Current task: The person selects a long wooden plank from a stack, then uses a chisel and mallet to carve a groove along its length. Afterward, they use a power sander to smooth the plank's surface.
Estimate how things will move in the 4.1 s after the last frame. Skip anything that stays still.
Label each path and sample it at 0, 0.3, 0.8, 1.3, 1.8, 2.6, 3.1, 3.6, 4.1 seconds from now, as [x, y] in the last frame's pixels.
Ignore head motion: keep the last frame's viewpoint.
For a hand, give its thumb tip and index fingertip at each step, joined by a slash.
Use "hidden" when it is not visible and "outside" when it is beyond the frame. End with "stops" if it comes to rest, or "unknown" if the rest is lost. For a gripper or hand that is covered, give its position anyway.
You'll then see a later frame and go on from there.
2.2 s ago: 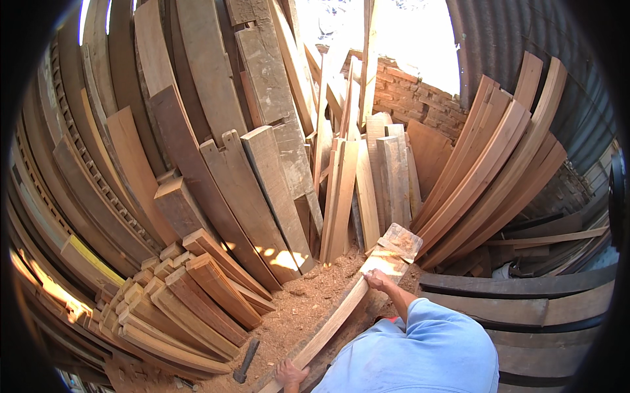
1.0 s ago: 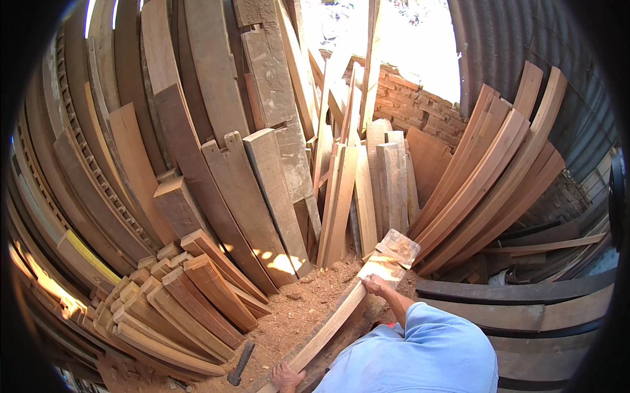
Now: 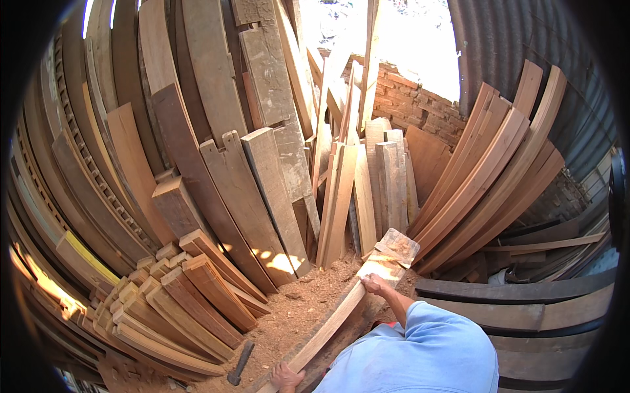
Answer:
long pale wooden plank: [290, 369] [290, 370] [290, 371] [291, 370] [266, 392] outside outside outside outside
left hand: [302, 372]/[285, 366] [302, 372]/[285, 366] [302, 372]/[285, 367] [301, 372]/[284, 365] [298, 366]/[272, 377] outside [284, 380]/[290, 387] outside outside
right hand: [360, 278]/[367, 282] [360, 277]/[368, 284] [359, 277]/[367, 283] [356, 270]/[365, 277] [369, 274]/[370, 271] [315, 352]/[331, 346] [299, 369]/[316, 364] [284, 390]/[293, 389] outside

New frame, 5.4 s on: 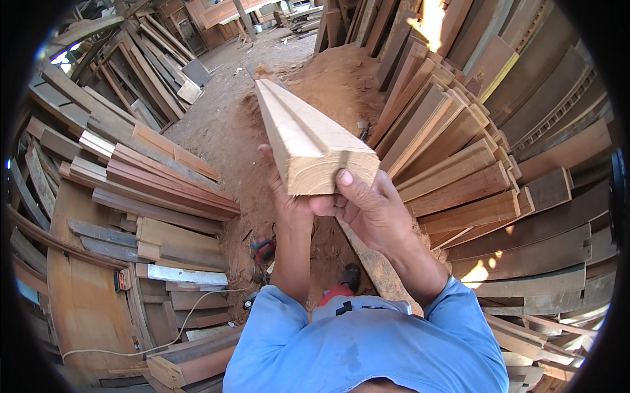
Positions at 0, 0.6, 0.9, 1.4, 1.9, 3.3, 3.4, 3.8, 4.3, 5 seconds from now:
long pale wooden plank: [305, 128] [326, 168] [328, 178] [323, 178] stops
left hand: [261, 151]/[299, 135] [319, 187]/[342, 183] [367, 240]/[371, 241] [351, 231]/[363, 237] [351, 266]/[350, 270] [369, 267]/[364, 271] [369, 267]/[365, 271] [369, 268]/[363, 272] [377, 261]/[367, 266] [324, 309]/[324, 312]
right hand: [345, 170]/[322, 156] [408, 214]/[373, 205] [401, 266]/[391, 266] [391, 261]/[384, 261] [371, 268]/[374, 268] [372, 274]/[370, 287] [371, 274]/[369, 287] [369, 274]/[366, 287] [381, 278]/[378, 285] [404, 294]/[407, 300]

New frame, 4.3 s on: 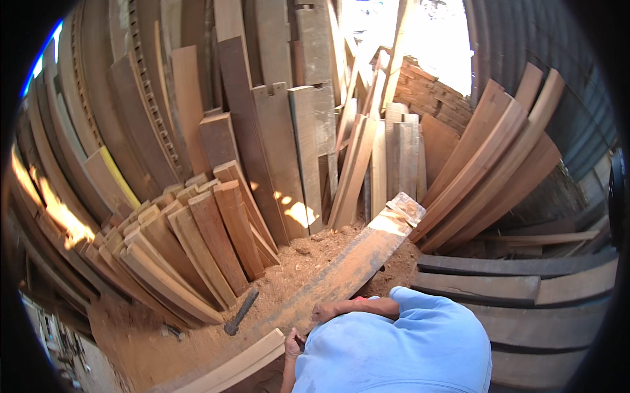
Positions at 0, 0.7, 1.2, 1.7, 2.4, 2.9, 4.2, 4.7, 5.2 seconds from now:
long pale wooden plank: [224, 374] [224, 374] [211, 377] [200, 380] [203, 382] outside [204, 385] stops
dark hatchet-like mallet: [241, 311] [241, 311] [241, 311] [241, 311] [241, 311] [241, 311] [241, 311] [252, 313] [254, 318]
chisel with worn pale handle end: [174, 332] [174, 332] [174, 332] [174, 332] [174, 332] [174, 332] [250, 384] [304, 392] [308, 375]
left hand: [293, 327]/[300, 335] [356, 357]/[360, 354] [368, 356]/[373, 353] [333, 392]/[336, 388] [286, 387]/outside [237, 357]/[224, 372] [252, 382]/[248, 384] [343, 378]/[348, 380] [329, 365]/[331, 367]
right hand: [310, 320]/[318, 320] [323, 293]/[329, 286] [279, 338]/[267, 333] [285, 331]/[265, 321] [241, 337]/[241, 329] [198, 344]/[190, 336] [219, 346]/[224, 347] [260, 313]/[252, 306] [263, 321]/[261, 314]

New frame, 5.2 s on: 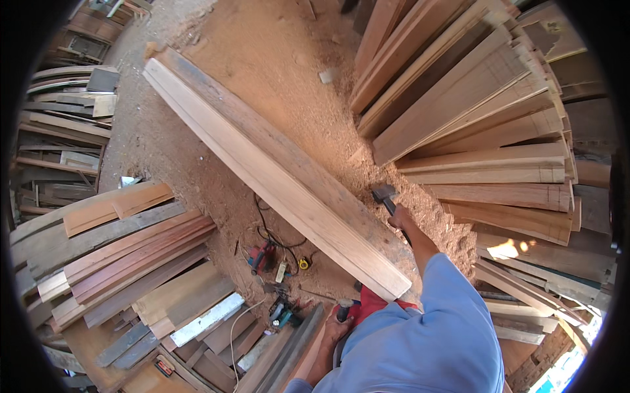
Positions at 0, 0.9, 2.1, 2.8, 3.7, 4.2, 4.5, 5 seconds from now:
dark hatchet-like mallet: [393, 208] [397, 246] [405, 245] [415, 264] [538, 364] [478, 314] [470, 309] [496, 308]
chisel with worn pale handle end: [343, 313] [335, 339] [381, 333] [374, 344] [333, 302] [334, 270] [338, 256] [353, 249]
left hand: [352, 319]/[346, 315] [346, 343]/[344, 345] [384, 337]/[385, 336] [379, 341]/[378, 340] [372, 355]/[367, 351] [369, 317]/[363, 312] [379, 301]/[370, 296] [400, 288]/[394, 293]
right hand: [391, 220]/[397, 213] [389, 260]/[404, 240] [393, 255]/[410, 247] [404, 265]/[413, 265] [520, 377]/[531, 366] [461, 324]/[465, 318] [460, 325]/[460, 317] [475, 327]/[474, 314]

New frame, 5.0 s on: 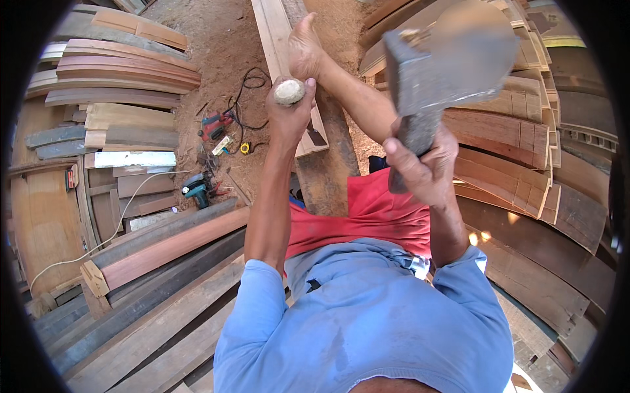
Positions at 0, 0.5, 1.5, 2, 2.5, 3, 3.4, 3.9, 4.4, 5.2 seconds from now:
dark hatchet-like mallet: [425, 108] [477, 88] [499, 85] [504, 87] [512, 90] [516, 88] [514, 84] [514, 70] [407, 57] hidden
chisel with worn pale handle end: [295, 102] [300, 96] [309, 92] [304, 95] [294, 95] [302, 94] [314, 89] [302, 92] [307, 91] [308, 87]
left hand: [313, 81]/[304, 89] [318, 77]/[310, 82] [326, 78]/[318, 83] [319, 80]/[314, 85] [314, 78]/[309, 83] [320, 78]/[313, 82] [329, 79]/[321, 82] [320, 78]/[313, 83] [322, 76]/[316, 82] [323, 74]/[320, 81]
right hand: [386, 145]/[390, 126] [424, 117]/[427, 110] [440, 101]/[440, 83] [454, 93]/[452, 71] [462, 93]/[458, 68] [475, 87]/[468, 59] [472, 85]/[464, 52] [477, 70]/[464, 44] outside outside

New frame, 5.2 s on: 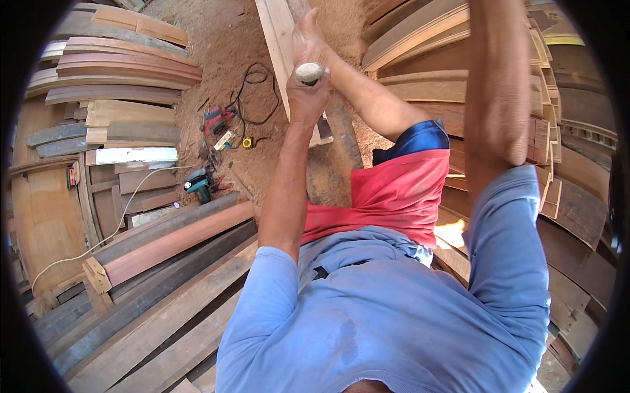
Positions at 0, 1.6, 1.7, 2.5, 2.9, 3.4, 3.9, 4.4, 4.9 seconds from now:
dark hatchet-like mallet: hidden [522, 61] [526, 58] [436, 28] [396, 23] [493, 8] [354, 51] [352, 101] [462, 65]
chisel with worn pale handle end: [311, 82] [308, 90] [305, 90] [306, 88] [302, 97] [303, 100] [309, 98] [317, 120] [300, 102]
left hand: [326, 69]/[323, 76] [324, 80]/[316, 84] [321, 80]/[314, 84] [322, 77]/[314, 83] [324, 82]/[317, 85] [322, 90]/[314, 97] [327, 87]/[319, 90] [331, 105]/[323, 105] [316, 85]/[307, 93]
right hand: outside [500, 32]/[493, 19] [504, 31]/[496, 17] unknown

